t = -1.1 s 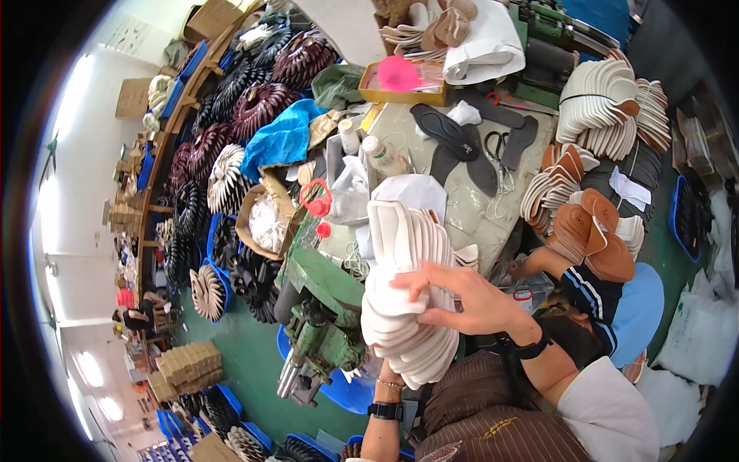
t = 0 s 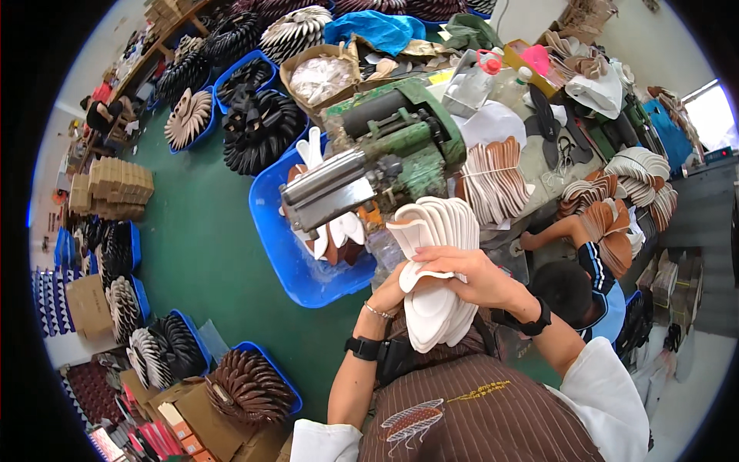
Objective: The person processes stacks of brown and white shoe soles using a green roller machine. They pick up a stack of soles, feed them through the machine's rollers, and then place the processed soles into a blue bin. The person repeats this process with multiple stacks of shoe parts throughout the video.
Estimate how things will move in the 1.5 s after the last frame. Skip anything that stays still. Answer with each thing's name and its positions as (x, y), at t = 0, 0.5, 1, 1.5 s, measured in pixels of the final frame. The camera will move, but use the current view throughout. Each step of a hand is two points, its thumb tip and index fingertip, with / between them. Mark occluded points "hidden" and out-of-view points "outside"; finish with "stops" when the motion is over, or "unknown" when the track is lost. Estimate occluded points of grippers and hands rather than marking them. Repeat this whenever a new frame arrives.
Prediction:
stack of white and brown shoe soles: (436, 273) (381, 305) (348, 314) (306, 356)
single brown and white shoe sole: hidden (341, 246) (351, 230) (327, 210)
left hand: (430, 273)/(439, 262) (366, 272)/(379, 265) (328, 324)/(337, 306) (309, 389)/(296, 381)
right hand: (440, 283)/(425, 268) (365, 273)/(353, 259) (364, 239)/(362, 216) (335, 221)/(337, 224)

